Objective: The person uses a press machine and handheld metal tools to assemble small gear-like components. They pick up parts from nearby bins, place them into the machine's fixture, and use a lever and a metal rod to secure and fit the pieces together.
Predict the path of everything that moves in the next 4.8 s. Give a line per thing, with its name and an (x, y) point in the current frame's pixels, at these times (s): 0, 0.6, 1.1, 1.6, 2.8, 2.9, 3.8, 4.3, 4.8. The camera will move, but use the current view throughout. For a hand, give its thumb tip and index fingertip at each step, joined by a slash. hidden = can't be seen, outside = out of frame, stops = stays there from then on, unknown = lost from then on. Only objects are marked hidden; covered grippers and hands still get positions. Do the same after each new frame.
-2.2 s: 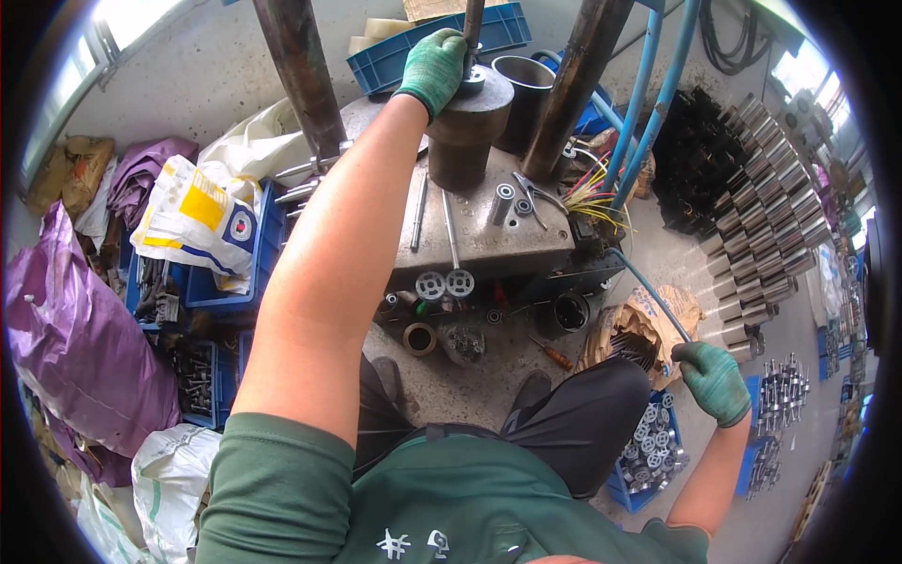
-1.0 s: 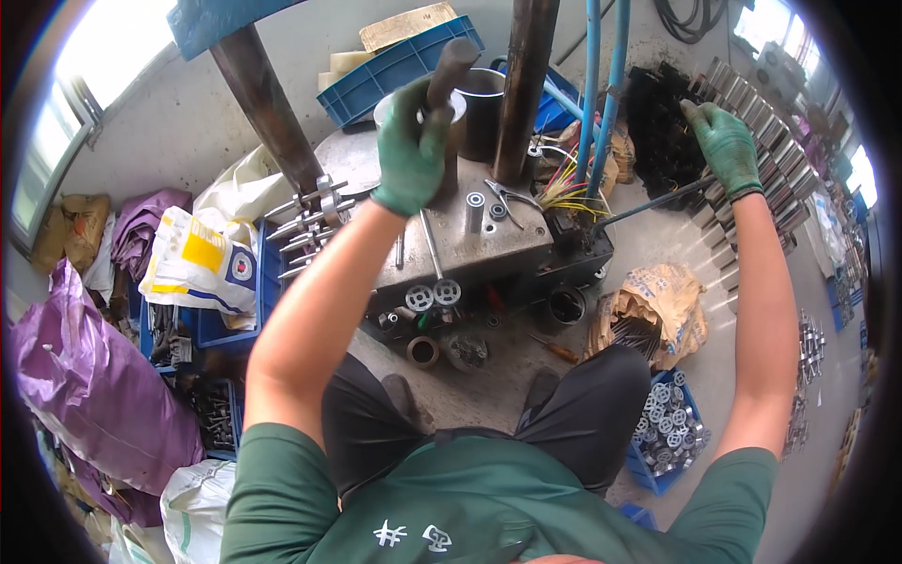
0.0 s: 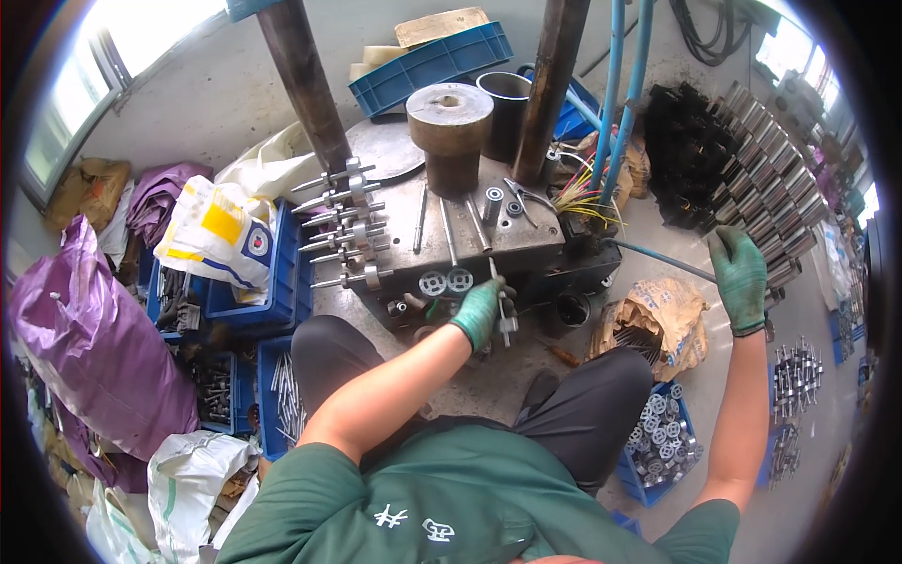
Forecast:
steel shaft with fitted gear and bearing: (502, 307) (343, 220) stops
steel shaft: (448, 233) (448, 233) (448, 233) (450, 222) (506, 259) (507, 262) (483, 254) (504, 265) (521, 275)
small ball bearing: (495, 193) (495, 193) (495, 193) (499, 197) (518, 227) (518, 231) (480, 248) hidden hidden
left hand: (499, 276)/(512, 291) (329, 208)/(335, 211) (392, 259)/(395, 245) (461, 265)/(459, 232) (502, 301)/(508, 280) (502, 301)/(508, 280) (483, 305)/(488, 308) (450, 282)/(449, 283) (451, 281)/(453, 285)
right hand: (710, 238)/(718, 230) (522, 248)/(518, 232) (519, 222)/(512, 201) (499, 212)/(499, 197) (532, 217)/(518, 213) (528, 220)/(514, 222) (491, 264)/(485, 255) (485, 279)/(483, 275) (469, 298)/(470, 287)

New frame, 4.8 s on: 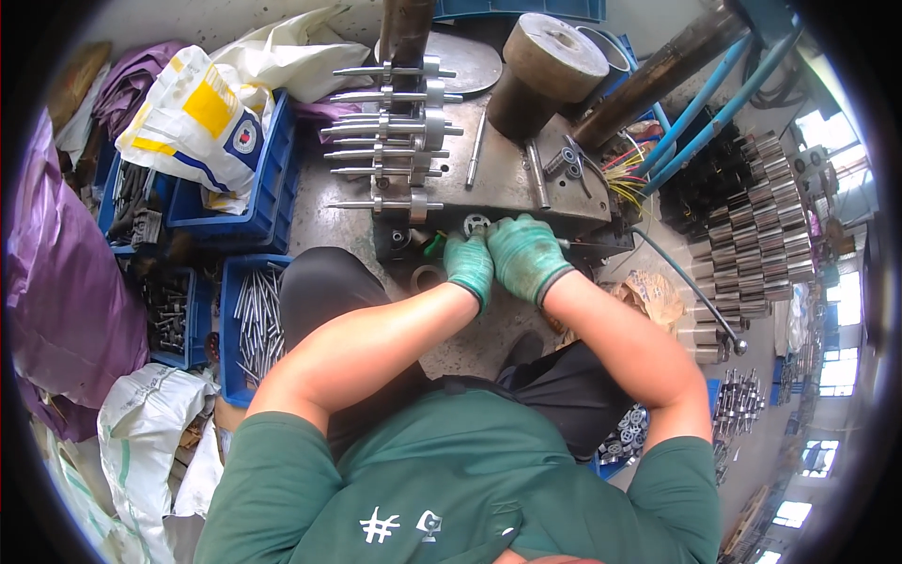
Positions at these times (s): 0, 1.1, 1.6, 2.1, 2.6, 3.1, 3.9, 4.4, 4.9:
blue press lever with ball knob: (688, 279) (688, 279) (688, 279) (688, 279) (688, 279) (693, 285) (704, 234) (691, 269) (662, 288)
steel pressing tube: (537, 173) (537, 173) (537, 173) (538, 174) (540, 179) (539, 112) outside outside outside
steel shaft: (571, 244) (556, 253) (554, 252) (553, 244) (546, 240) (551, 156) (546, 8) (551, 5) (564, 8)
round perforated metal gear: hidden (595, 182) (602, 55) (565, 33) (572, 38) stops
small ball bearing: hidden (555, 254) (556, 248) (550, 223) (544, 217) (552, 132) outside outside outside
left hand: (478, 225)/(475, 229) (557, 288)/(560, 279) (563, 283)/(562, 283) (561, 255)/(561, 255) (553, 243)/(553, 240) (538, 175)/(539, 133) outside (568, 6)/outside (581, 14)/(574, 14)
right hand: (502, 251)/(502, 239) (581, 191)/(595, 165) (589, 69)/(608, 45) (559, 37)/(573, 25) (686, 207)/(684, 178) (723, 322)/(725, 306) (761, 196)/(762, 188) (732, 286)/(734, 264) (670, 361)/(670, 363)

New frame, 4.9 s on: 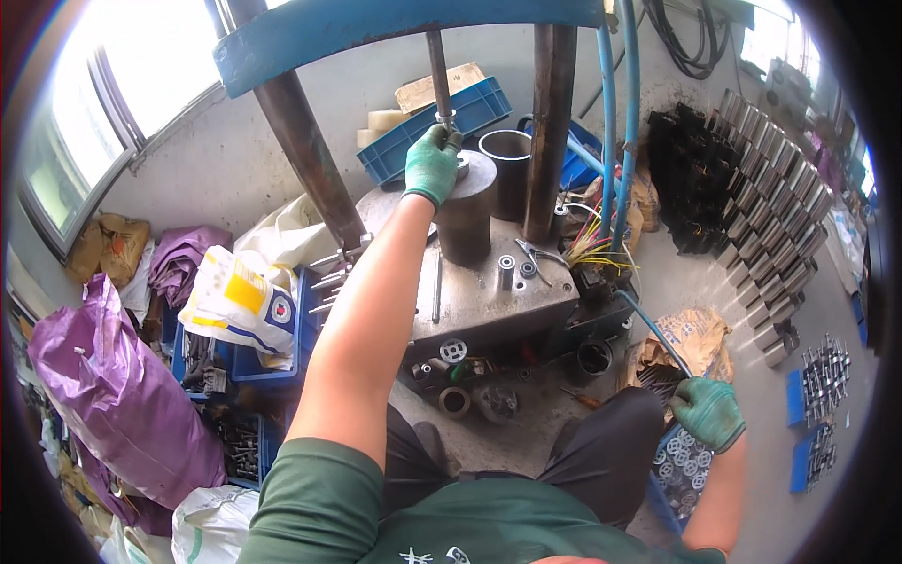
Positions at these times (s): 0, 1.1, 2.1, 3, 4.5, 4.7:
blue press lever with ball knob: (655, 331) (676, 267) (662, 334) (659, 323) (671, 246) (674, 247)
steel pressing tube: (438, 70) (450, 87) (451, 112) (452, 121) (448, 106) (487, 147)
steel shaft: (451, 135) (456, 141) (454, 152) (454, 154) (453, 157) (469, 201)
round perforated metal gear: (459, 166) (459, 166) (459, 166) (459, 166) (455, 167) (472, 210)
left hand: (460, 135)/(459, 136) (461, 121)/(462, 133) (434, 118)/(453, 125) (447, 136)/(454, 131) (456, 131)/(455, 122) (474, 177)/(469, 154)
right hand: (676, 401)/(681, 402) (725, 188)/(729, 167) (680, 403)/(687, 403) (697, 382)/(689, 370) (687, 145)/(696, 144) (685, 150)/(692, 148)

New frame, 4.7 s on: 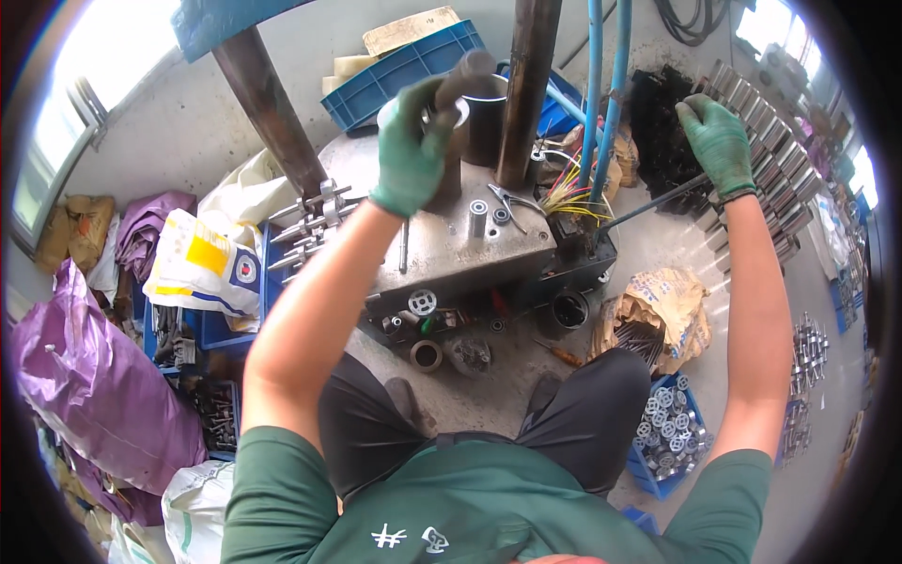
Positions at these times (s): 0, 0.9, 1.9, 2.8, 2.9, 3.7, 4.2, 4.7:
blue press lever with ball knob: (658, 202) (664, 248) (666, 274) stops
steel pressing tube: (459, 82) (465, 239) stops
steel shaft: (438, 142) (493, 307) (329, 287) (327, 295) stops
steel shaft: (404, 243) (404, 243) (404, 243) (404, 229) (407, 235) (439, 277) (484, 294) (486, 294)
round perforated metal gear: (441, 153) (496, 312) (347, 284) stops
small ball bearing: hidden (485, 282) (317, 290) (316, 298) stops
small ball bearing: (478, 207) (478, 207) (478, 207) (479, 208) (479, 208) (506, 224) (490, 251) (491, 264)
left hand: (444, 113)/(439, 89) (480, 265)/(497, 280) (305, 296)/(314, 291) (437, 281)/(428, 253) (438, 284)/(434, 259) (460, 312)/(460, 282) (492, 334)/(502, 314) (497, 330)/(500, 312)
right hand: (677, 103)/(684, 103) (705, 210)/(708, 202) (504, 297)/(496, 281) (478, 222)/(476, 205) (482, 223)/(478, 207) (516, 227)/(510, 216) (504, 258)/(493, 239) (502, 251)/(487, 255)

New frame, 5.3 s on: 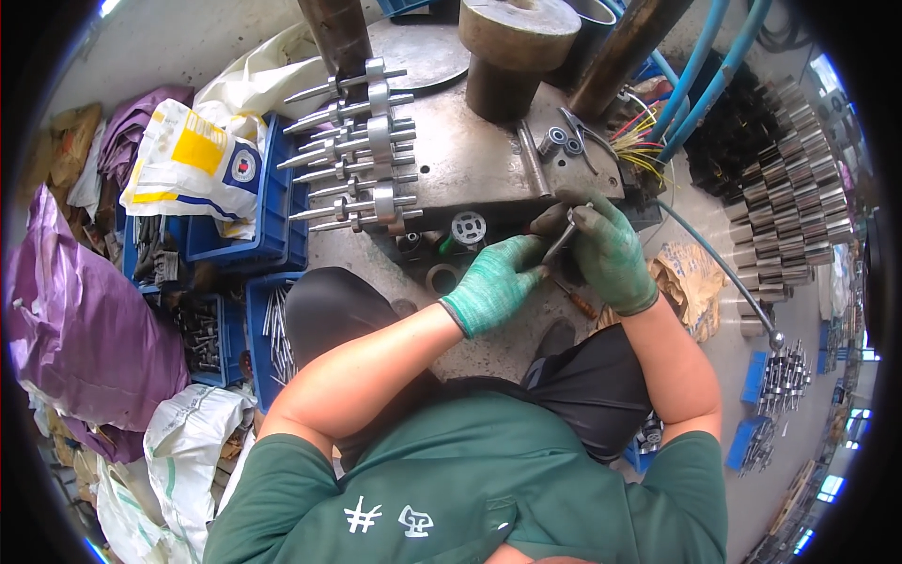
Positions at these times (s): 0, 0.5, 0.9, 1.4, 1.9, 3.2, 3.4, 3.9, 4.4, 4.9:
steel pressing tube: (533, 159) (533, 159) (533, 159) (533, 159) (533, 159) (533, 159) (533, 159) (529, 159) (528, 160) (544, 130)
steel shaft: (560, 243) (558, 240) (570, 224) (608, 149) (639, 165) (627, 197) (578, 223) (556, 249) (552, 228) (534, 111)
round perforated metal gear: (468, 227) (468, 227) (468, 227) (459, 224) (538, 234) outside stops
small ball bearing: (574, 216) (574, 213) (598, 203) hidden hidden hidden hidden (552, 240) (543, 202) (525, 89)
left hand: (544, 272)/(548, 248) (541, 272)/(543, 248) (532, 252)/(526, 230) (455, 218)/(447, 214) (531, 242)/(540, 214) (568, 200)/(566, 163) (562, 262)/(565, 236) (555, 257)/(556, 251) (555, 227)/(550, 215) (543, 176)/(546, 125)
right hand: (585, 206)/(555, 193) (578, 211)/(558, 200) (611, 192)/(593, 172) (593, 148)/(588, 145) (644, 148)/(627, 142) (615, 181)/(607, 178) (573, 235)/(579, 229) (616, 229)/(612, 213) (750, 291)/(751, 277) (776, 261)/(785, 248)

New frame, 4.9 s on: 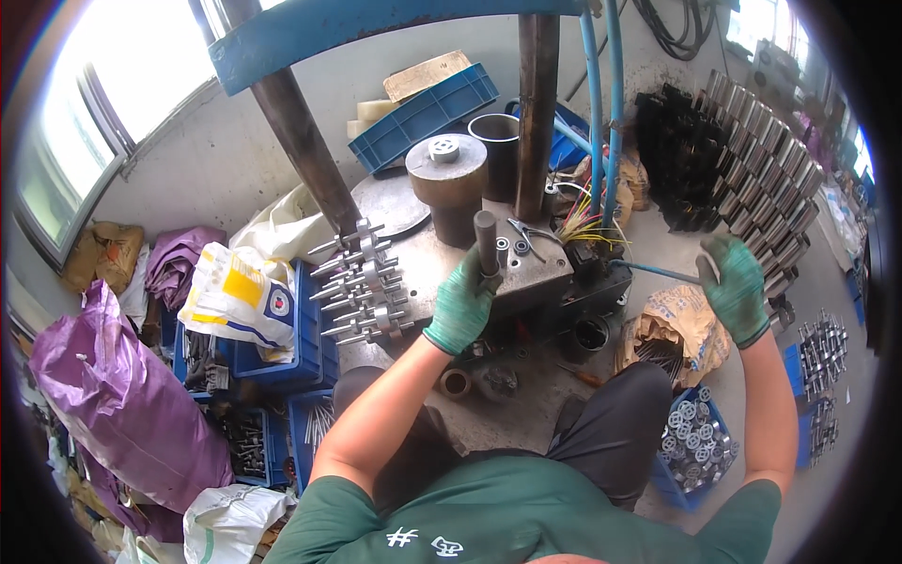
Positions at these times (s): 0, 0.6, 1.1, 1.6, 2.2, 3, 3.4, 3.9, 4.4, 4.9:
blue press lever with ball knob: (668, 274) (664, 245) (658, 228) (668, 256) (654, 302) (653, 304) (653, 302) (671, 237) (651, 307) (656, 302)
steel pressing tube: (486, 243) (371, 82) (392, 70) (425, 60) (433, 60) (440, 63) (440, 66) (441, 64) (441, 77) (441, 81)
steel shaft: (483, 235) (426, 130) (429, 127) (438, 122) (445, 121) (447, 123) (447, 126) (449, 131) stops
small ball bearing: (471, 218) (412, 114) (419, 107) (433, 103) (440, 102) (443, 103) (443, 106) hidden hidden hidden
left hand: (493, 276)/(483, 239) (422, 116)/(412, 102) (428, 115)/(422, 102) (443, 114)/(436, 104) (451, 118)/(448, 122) (454, 119)/(451, 120) (457, 118)/(453, 117) (454, 108)/(455, 118) (431, 101)/(451, 109) (435, 110)/(450, 115)
right hand: (704, 255)/(706, 239) (687, 185)/(695, 170) (684, 143)/(683, 130) (701, 214)/(700, 191) (678, 375)/(679, 371) (681, 366)/(687, 366) (690, 363)/(683, 354) (708, 163)/(708, 135) (678, 381)/(677, 377) (685, 368)/(688, 365)

